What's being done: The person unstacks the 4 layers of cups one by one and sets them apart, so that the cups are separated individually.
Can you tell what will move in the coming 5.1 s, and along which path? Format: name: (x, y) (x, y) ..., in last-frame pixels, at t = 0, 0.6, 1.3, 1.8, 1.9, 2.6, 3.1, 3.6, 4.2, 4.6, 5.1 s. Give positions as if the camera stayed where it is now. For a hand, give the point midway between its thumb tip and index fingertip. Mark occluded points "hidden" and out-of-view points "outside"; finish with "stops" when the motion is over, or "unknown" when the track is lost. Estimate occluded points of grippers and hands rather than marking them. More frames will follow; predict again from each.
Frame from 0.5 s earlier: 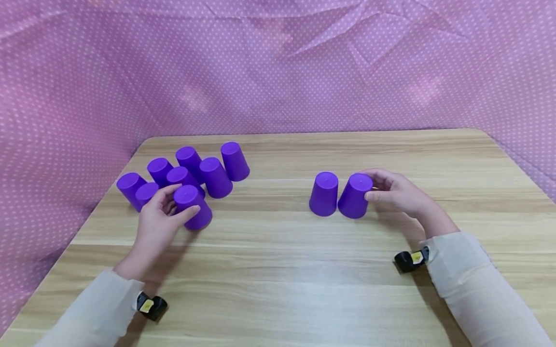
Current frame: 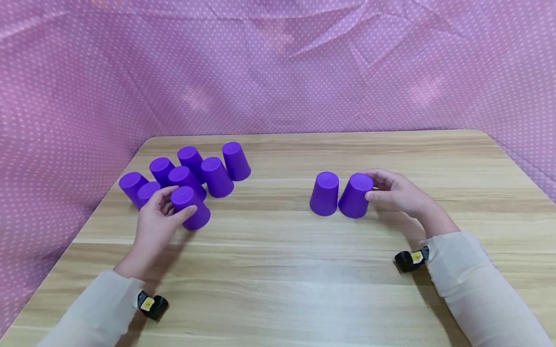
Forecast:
purple plastic cup: (325, 194) (325, 194) (325, 194) (325, 194) (325, 194) (325, 194) (326, 194) (326, 194) (308, 189) (284, 185) (250, 182)
left hand: (183, 196) (177, 190) (197, 169) (245, 171) (253, 172) (311, 184) (322, 184) (327, 185) (309, 181) (284, 176) (248, 174)

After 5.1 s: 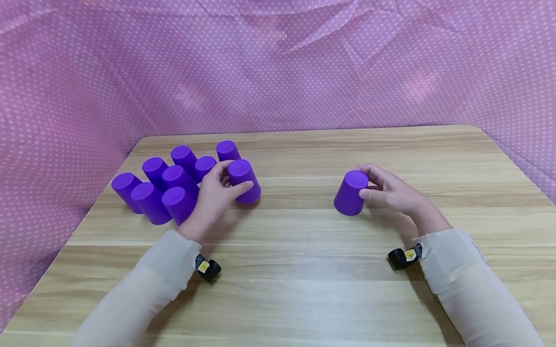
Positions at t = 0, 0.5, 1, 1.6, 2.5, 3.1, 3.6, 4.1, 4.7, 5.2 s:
purple plastic cup: (180, 205) (169, 203) (159, 206) (147, 208) stops
purple plastic cup: (244, 181) (221, 187) (210, 193) (203, 198) (202, 198) (201, 197) (201, 197) (200, 198) (200, 198) hidden
purple plastic cup: (351, 193) (351, 193) (351, 193) (351, 193) (351, 193) (330, 180) (289, 158) (253, 166) (231, 176) hidden
left hand: (242, 173) (216, 178) (204, 184) (196, 188) stops
right hand: (352, 184) (352, 184) (352, 185) (352, 184) (352, 185) (332, 169) (289, 148) (248, 155) (224, 165) unknown

